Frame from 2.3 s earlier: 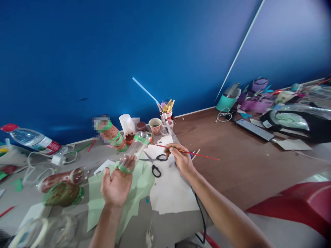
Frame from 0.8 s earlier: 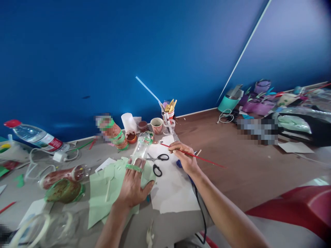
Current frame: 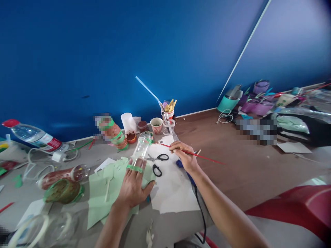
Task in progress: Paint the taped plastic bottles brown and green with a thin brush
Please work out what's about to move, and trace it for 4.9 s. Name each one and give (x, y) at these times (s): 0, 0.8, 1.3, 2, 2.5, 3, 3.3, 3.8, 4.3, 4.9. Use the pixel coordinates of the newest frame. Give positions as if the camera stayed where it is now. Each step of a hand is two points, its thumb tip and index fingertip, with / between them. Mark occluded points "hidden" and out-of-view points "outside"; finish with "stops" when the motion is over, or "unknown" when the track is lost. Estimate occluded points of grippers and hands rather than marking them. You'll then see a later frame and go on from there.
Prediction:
clear cut plastic bottle with green bands: (140, 152) (140, 153) (150, 161) (155, 163) (154, 164) (151, 161) (137, 154) (138, 152) (137, 153) (134, 155)
thin red paintbrush: (190, 154) (193, 163) (189, 157) (191, 156) (192, 156) (190, 156) (198, 154) (192, 155) (188, 158) (187, 158)
left hand: (152, 180)/(147, 160) (149, 180)/(146, 163) (152, 191)/(154, 171) (150, 201)/(157, 175) (128, 180)/(149, 171) (122, 173)/(144, 165) (120, 171)/(137, 158) (125, 174)/(138, 159) (121, 174)/(136, 157) (120, 171)/(136, 158)
right hand: (174, 150)/(170, 151) (175, 149)/(171, 145) (177, 144)/(174, 137) (174, 144)/(170, 142) (174, 148)/(172, 144) (175, 150)/(171, 141) (190, 141)/(176, 138) (178, 148)/(171, 148) (172, 152)/(165, 152) (170, 152)/(165, 154)

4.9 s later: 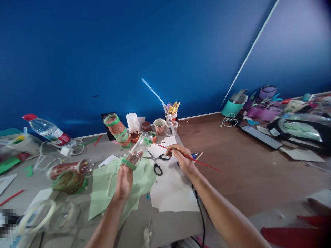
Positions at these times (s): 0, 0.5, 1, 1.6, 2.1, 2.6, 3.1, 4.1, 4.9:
clear cut plastic bottle with green bands: (137, 151) (138, 151) (137, 152) (138, 151) (138, 151) (141, 150) (140, 152) (143, 151) (145, 153)
thin red paintbrush: (188, 157) (185, 165) (187, 164) (188, 161) (188, 160) (189, 159) (194, 159) (195, 159) (191, 155)
left hand: (123, 164)/(138, 154) (122, 163)/(137, 155) (119, 162)/(136, 154) (112, 157)/(133, 154) (115, 158)/(134, 155) (137, 169)/(142, 160) (144, 173)/(144, 160) (153, 178)/(146, 157) (152, 177)/(150, 158)

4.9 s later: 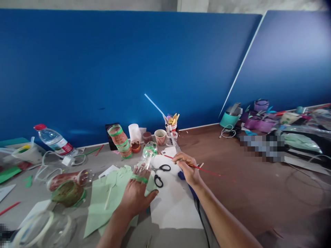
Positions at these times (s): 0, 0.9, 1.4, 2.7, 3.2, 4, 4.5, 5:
clear cut plastic bottle with green bands: (145, 163) (148, 165) (148, 166) (151, 167) (144, 163) (142, 162) (141, 162) (145, 164)
thin red paintbrush: (190, 165) (197, 168) (195, 165) (201, 165) (197, 166) (197, 166) (199, 163) (199, 163)
left hand: (152, 188)/(151, 168) (154, 190)/(152, 170) (156, 190)/(153, 171) (136, 192)/(150, 174) (139, 185)/(146, 168) (134, 183)/(144, 170) (139, 186)/(145, 169) (152, 193)/(151, 172)
right hand: (177, 161)/(172, 163) (177, 160)/(173, 162) (176, 161)/(172, 162) (189, 148)/(179, 146) (180, 156)/(175, 159) (178, 159)/(174, 160) (181, 157)/(177, 159) (182, 157)/(178, 158)

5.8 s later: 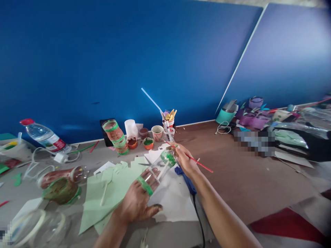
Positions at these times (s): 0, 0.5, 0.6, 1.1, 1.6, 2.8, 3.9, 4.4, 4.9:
clear cut plastic bottle with green bands: (156, 172) (157, 174) (157, 174) (155, 170) (151, 166) (137, 157) (138, 157) (139, 158) hidden
thin red paintbrush: (188, 156) (188, 156) (188, 157) (188, 157) (187, 159) (193, 163) (190, 162) stops
left hand: (162, 210)/(162, 179) (160, 203)/(164, 179) (160, 202)/(165, 179) (137, 189)/(154, 174) (128, 176)/(151, 166) (123, 177)/(141, 164) (121, 175)/(142, 164) (133, 179)/(142, 164) unknown
right hand: (176, 146)/(170, 145) (172, 149)/(168, 148) (172, 150)/(168, 148) (175, 151)/(170, 145) (176, 152)/(171, 144) (174, 154)/(169, 156) stops

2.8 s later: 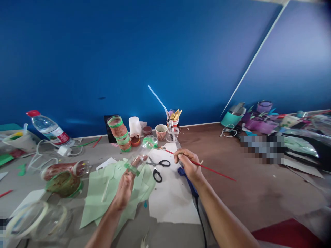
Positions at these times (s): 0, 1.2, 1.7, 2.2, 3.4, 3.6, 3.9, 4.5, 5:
clear cut plastic bottle with green bands: (141, 155) (143, 155) (143, 156) hidden (147, 158) (147, 158) (145, 157) (142, 155) (140, 154)
left hand: (127, 174)/(145, 162) (125, 172)/(145, 162) (136, 177)/(146, 162) unknown
right hand: (179, 154)/(174, 156) (177, 155)/(172, 156) (178, 154)/(172, 156) (178, 154)/(172, 156) (183, 152)/(179, 154) (182, 152)/(178, 153) (184, 152)/(180, 153) (181, 153)/(178, 155) (181, 153)/(178, 155)

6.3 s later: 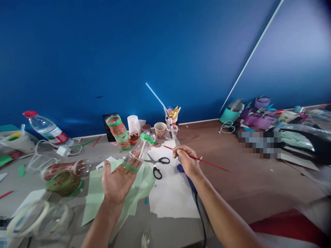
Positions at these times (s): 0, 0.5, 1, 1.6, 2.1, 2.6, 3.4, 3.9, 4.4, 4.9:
clear cut plastic bottle with green bands: (140, 152) (140, 153) (141, 152) (147, 156) (144, 155) (150, 159) (159, 167) (158, 166) (152, 161) (149, 157)
thin red paintbrush: (195, 158) (196, 158) (199, 156) (197, 158) (196, 159) (201, 159) (193, 157) (190, 156) (194, 159) (202, 156)
left hand: (106, 160)/(133, 155) (107, 160)/(132, 153) (134, 176)/(143, 158) (157, 193)/(152, 161) (157, 189)/(149, 160) (162, 199)/(155, 163) (154, 207)/(161, 172) (134, 186)/(154, 163) (141, 188)/(152, 163) (158, 195)/(154, 161)
right hand: (178, 151)/(174, 153) (178, 151)/(174, 153) (183, 149)/(179, 150) (180, 151)/(176, 153) (178, 152)/(173, 153) (187, 145)/(179, 144) (177, 147)/(171, 145) (177, 150)/(173, 143) (179, 150)/(177, 141) (190, 146)/(182, 150)

